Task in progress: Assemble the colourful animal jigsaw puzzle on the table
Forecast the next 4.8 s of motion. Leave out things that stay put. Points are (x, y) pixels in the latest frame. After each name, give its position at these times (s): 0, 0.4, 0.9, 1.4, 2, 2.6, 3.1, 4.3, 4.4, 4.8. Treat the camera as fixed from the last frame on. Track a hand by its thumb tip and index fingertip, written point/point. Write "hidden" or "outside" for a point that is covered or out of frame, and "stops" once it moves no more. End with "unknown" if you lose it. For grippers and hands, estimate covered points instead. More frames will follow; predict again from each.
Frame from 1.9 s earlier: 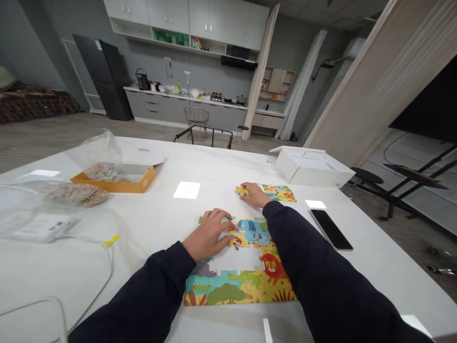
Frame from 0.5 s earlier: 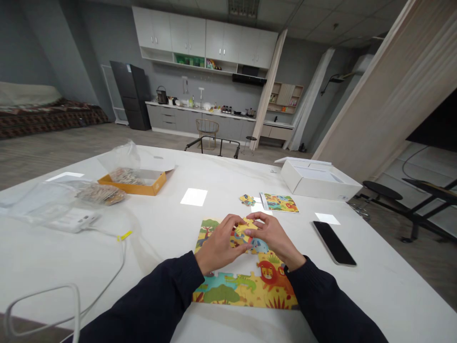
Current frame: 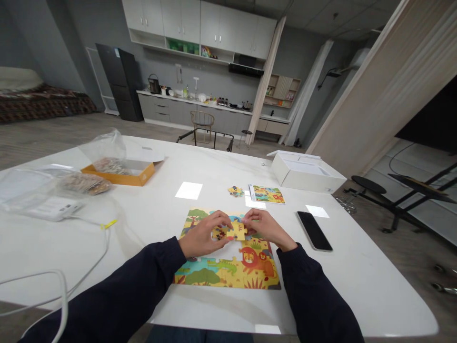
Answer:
yellow puzzle piece: (239, 231) (236, 248) (235, 249) (235, 249) (233, 249) (205, 227) (222, 250) (223, 241) (225, 236) (232, 229)
left hand: (230, 239)/(232, 231) (230, 258)/(233, 252) (228, 260)/(233, 256) (229, 260)/(235, 256) (227, 258)/(233, 254) (207, 234)/(213, 225) (211, 264)/(218, 255) (215, 250)/(223, 229) (216, 246)/(223, 226) (223, 243)/(225, 225)
right hand: (239, 220)/(248, 222) (245, 227)/(251, 229) (244, 229)/(249, 229) (243, 228)/(249, 229) (245, 228)/(249, 228) (244, 228)/(249, 229) (244, 228)/(250, 229) (245, 225)/(250, 226) (243, 222)/(246, 224) (235, 224)/(234, 221)

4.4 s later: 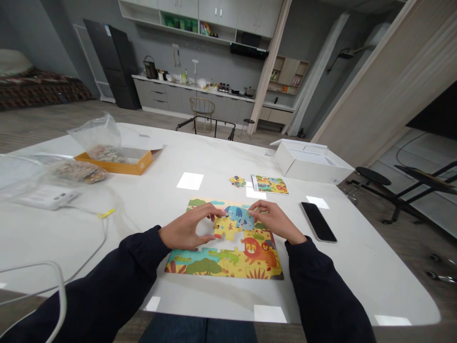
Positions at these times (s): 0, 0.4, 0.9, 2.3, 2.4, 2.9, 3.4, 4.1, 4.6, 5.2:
yellow puzzle piece: (227, 227) (234, 219) (231, 233) (230, 241) (230, 241) (236, 242) stops
left hand: (218, 237)/(225, 217) (225, 234)/(228, 216) (225, 243)/(232, 224) (224, 251)/(229, 239) (225, 250)/(230, 238) (233, 252)/(235, 243) (232, 251)/(235, 244) (195, 206)/(195, 199) (194, 199)/(196, 200) (194, 198)/(195, 200)
right hand: (247, 213)/(249, 215) (238, 215)/(236, 212) (237, 225)/(234, 218) (239, 222)/(240, 222) (239, 223)/(240, 222) (239, 223)/(240, 222) (239, 223)/(240, 222) (268, 211)/(272, 218) (268, 203)/(271, 211) (235, 183)/(240, 177)

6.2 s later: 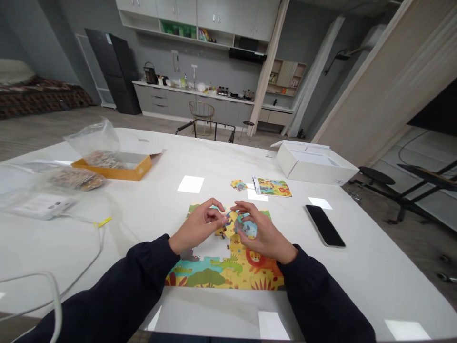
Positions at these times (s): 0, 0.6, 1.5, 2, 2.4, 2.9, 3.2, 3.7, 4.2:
yellow, blue and grey puzzle piece: (230, 223) (230, 225) (234, 225) (233, 223) (233, 222) (232, 222) (224, 236) (225, 247) (224, 247)
left hand: (230, 219)/(223, 214) (230, 233)/(225, 215) (229, 225)/(226, 214) (229, 228)/(223, 209) (228, 222)/(223, 217) (230, 235)/(230, 219) (220, 249)/(225, 232) (216, 262)/(222, 250) (218, 259)/(224, 253)
right hand: (240, 229)/(235, 202) (239, 223)/(234, 212) (239, 222)/(245, 224) (239, 220)/(244, 230) (240, 220)/(246, 232) (237, 223)/(240, 233) (242, 213)/(239, 221) (239, 223)/(238, 224) (239, 224)/(237, 225)

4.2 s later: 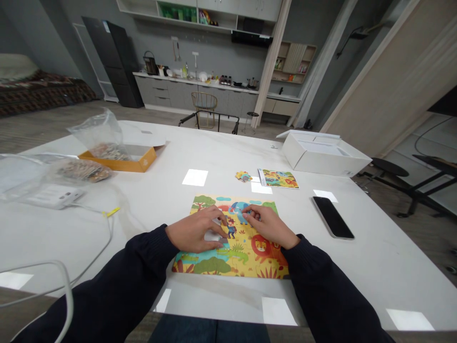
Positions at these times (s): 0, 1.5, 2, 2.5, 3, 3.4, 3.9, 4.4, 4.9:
grey hippo puzzle piece: (243, 176) (218, 191) (220, 200) (209, 229) (207, 239) stops
left hand: (224, 248)/(229, 243) (214, 205)/(211, 190) (217, 209)/(217, 196) (210, 240)/(217, 231) (201, 246)/(208, 238) (202, 246)/(211, 240) (203, 243)/(211, 241) (202, 189)/(204, 188) (200, 190)/(203, 189)
right hand: (244, 214)/(242, 216) (220, 195)/(225, 180) (219, 194)/(230, 194) (277, 195)/(280, 198) (265, 206)/(266, 209) (262, 209)/(263, 211) (263, 210)/(262, 211) (263, 207)/(263, 210) (254, 190)/(250, 176)

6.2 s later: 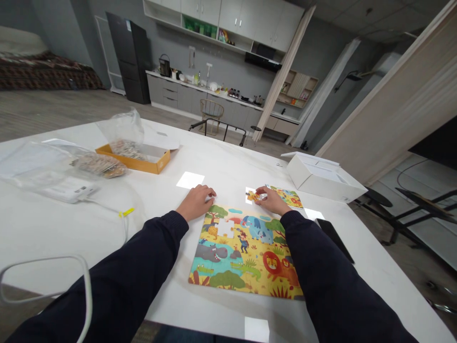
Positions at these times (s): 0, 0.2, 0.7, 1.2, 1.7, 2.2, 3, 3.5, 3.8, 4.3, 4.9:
orange and yellow puzzle piece: (253, 196) (253, 197) (226, 227) (225, 230) (226, 231) (248, 232) stops
corner puzzle piece with tree and giraffe: (217, 212) (217, 212) (217, 212) (217, 212) (217, 212) (217, 212) (217, 212) (218, 209) (216, 204) (245, 218) (213, 213)
corner puzzle piece with green tree: (275, 225) (275, 225) (275, 225) (275, 225) (275, 225) (275, 225) (275, 225) (283, 225) (286, 223) (271, 224) (289, 229)
left hand: (213, 199)/(216, 198) (212, 199)/(216, 198) (212, 199)/(216, 199) (213, 200)/(217, 200) (215, 202)/(217, 201) (203, 192)/(206, 191) (217, 209)/(216, 203) (218, 215)/(215, 202) (223, 211)/(217, 206) (252, 221)/(249, 214) (218, 218)/(215, 213)
right hand: (257, 202)/(256, 192) (255, 201)/(255, 192) (232, 234)/(227, 225) (232, 237)/(226, 229) (231, 237)/(225, 228) (293, 219)/(291, 215) (284, 223)/(280, 215) (278, 229)/(283, 217) (281, 227)/(285, 216) (272, 221)/(269, 217) (279, 238)/(279, 223)

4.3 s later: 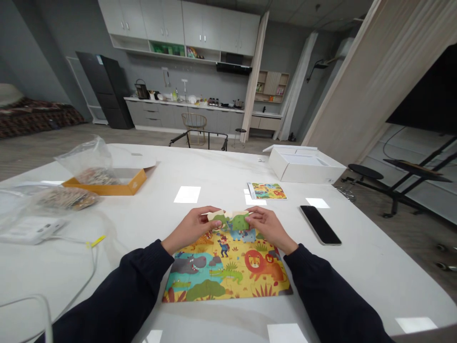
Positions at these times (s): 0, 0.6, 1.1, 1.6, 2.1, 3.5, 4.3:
corner puzzle piece with tree and giraffe: (217, 220) (186, 223) (188, 234) (188, 230) (185, 211) (182, 236) (179, 228)
corner puzzle piece with green tree: (241, 221) (267, 222) (265, 232) (263, 229) (255, 215) (260, 224) (258, 225)
colourful animal jigsaw puzzle: (228, 252) (228, 252) (228, 252) (226, 252) (220, 236) (220, 235) (222, 231)
left hand: (223, 223)/(223, 216) (190, 226)/(191, 222) (187, 240)/(188, 232) (189, 239)/(190, 227) (188, 215)/(188, 204) (184, 244)/(186, 228) (187, 237)/(186, 224)
right hand: (245, 218)/(245, 215) (260, 233)/(261, 218) (266, 243)/(268, 226) (264, 242)/(263, 225) (253, 223)/(258, 214) (257, 235)/(260, 221) (257, 235)/(259, 222)

